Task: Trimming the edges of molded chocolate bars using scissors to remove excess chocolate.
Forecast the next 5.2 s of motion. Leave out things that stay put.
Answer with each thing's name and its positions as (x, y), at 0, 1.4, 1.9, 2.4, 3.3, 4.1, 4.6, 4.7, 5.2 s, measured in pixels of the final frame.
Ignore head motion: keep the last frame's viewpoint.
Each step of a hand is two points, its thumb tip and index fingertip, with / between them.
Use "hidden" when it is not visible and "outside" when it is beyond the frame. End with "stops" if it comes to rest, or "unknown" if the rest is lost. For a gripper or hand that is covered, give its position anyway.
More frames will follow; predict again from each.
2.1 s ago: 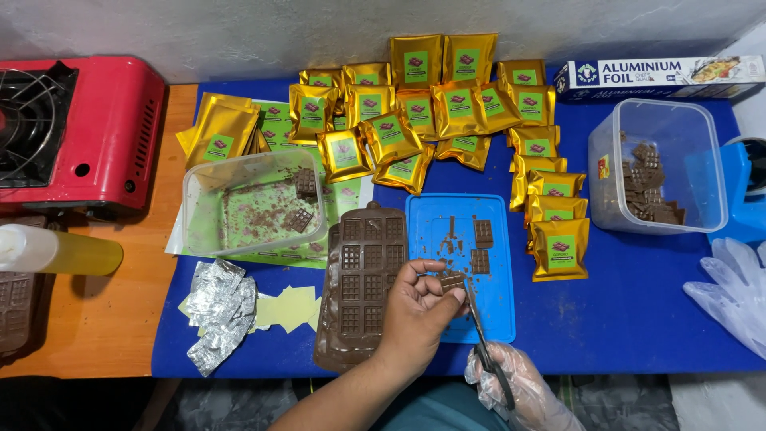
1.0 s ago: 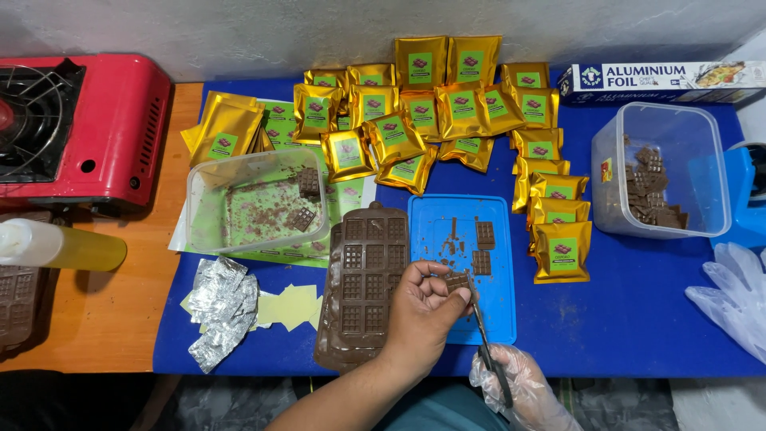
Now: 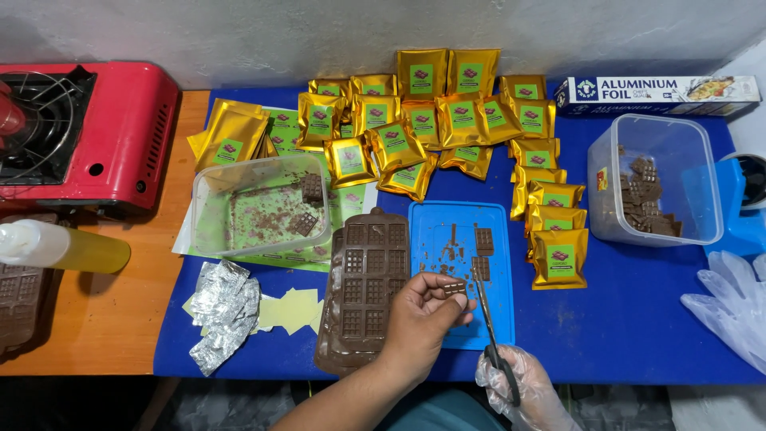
black-handled scissors: (493, 340) (489, 347) (487, 347) (486, 346) (484, 343) (474, 307) (461, 284) (464, 283) (472, 288)
small molded chocolate bar: (454, 289) (454, 296) (454, 297) (454, 298) (444, 294) (417, 290) (412, 290) stops
left hand: (461, 296)/(455, 288) (465, 305)/(463, 307) (465, 307)/(456, 311) (466, 306)/(458, 311) (453, 302)/(446, 308) (426, 293)/(421, 301) (421, 294)/(415, 300) stops
right hand: (481, 370)/(486, 370) (489, 385)/(481, 381) (486, 384)/(477, 379) (480, 385)/(482, 382) (477, 366)/(484, 380) (492, 315)/(483, 349) (480, 284)/(462, 320) (486, 283)/(464, 322) (486, 296)/(475, 329)

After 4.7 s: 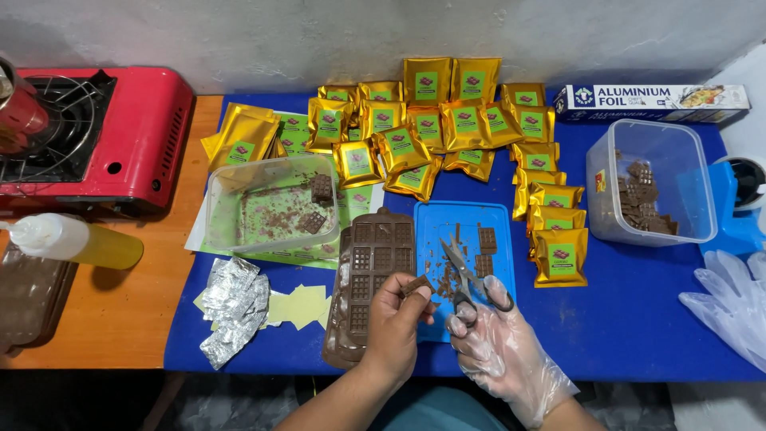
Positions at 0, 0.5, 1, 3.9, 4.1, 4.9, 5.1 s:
black-handled scissors: (468, 280) (476, 286) (487, 295) (528, 318) (527, 318) (497, 351) (486, 355)
small molded chocolate bar: (483, 266) (483, 266) (483, 266) hidden hidden (462, 293) (459, 292)
left hand: (426, 290)/(420, 296) (426, 289)/(420, 295) (430, 291)/(423, 295) (477, 276)/(481, 261) (471, 282)/(475, 273) (463, 295)/(463, 272) (461, 297)/(451, 271)
right hand: (488, 280)/(468, 318) (488, 294)/(478, 326) (496, 308)/(483, 338) (529, 358)/(524, 350) (541, 363)/(545, 368) (483, 387)/(488, 383) (477, 399)/(480, 389)

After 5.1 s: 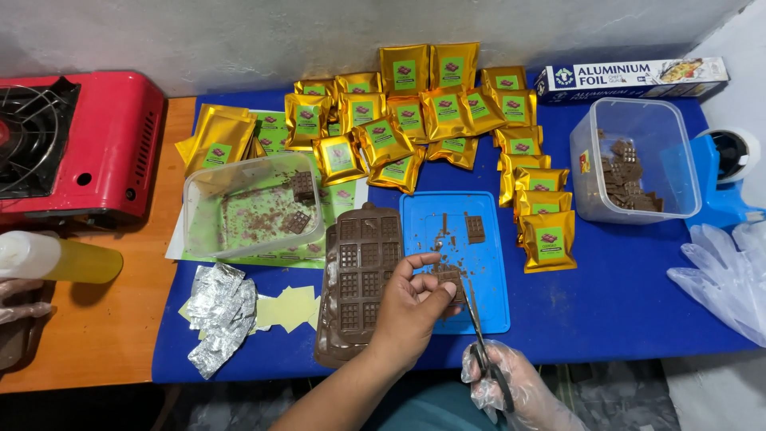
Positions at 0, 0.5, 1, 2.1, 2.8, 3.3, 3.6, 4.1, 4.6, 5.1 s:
right hand: (473, 387)/(476, 376) (473, 369)/(467, 372) (471, 368)/(468, 367) (471, 367)/(472, 365) (470, 363)/(470, 364) (470, 364)/(473, 368) (465, 367)/(472, 373) stops

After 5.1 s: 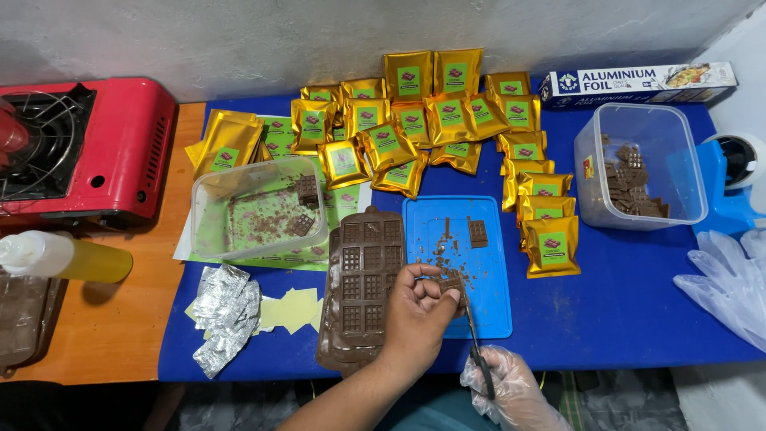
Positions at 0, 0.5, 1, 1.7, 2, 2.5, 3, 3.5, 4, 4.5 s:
black-handled scissors: (475, 341) (488, 339) (483, 341) (479, 345) (476, 344) (475, 344) (477, 343) (489, 333) (483, 327) (476, 332)
left hand: (453, 291)/(439, 275) (450, 293)/(451, 282) (461, 296)/(459, 296) (461, 297)/(456, 302) (459, 293)/(455, 300) (457, 293)/(451, 300) (458, 293)/(452, 299) (455, 291)/(451, 294) (455, 284)/(458, 292) (457, 287)/(449, 293)
right hand: (467, 374)/(472, 370) (486, 366)/(477, 366) (479, 379)/(473, 369) (468, 380)/(470, 373) (466, 377)/(470, 372) (465, 373)/(476, 377) (465, 371)/(473, 373) (476, 357)/(483, 361) (482, 338)/(479, 349) (474, 344)/(473, 349)

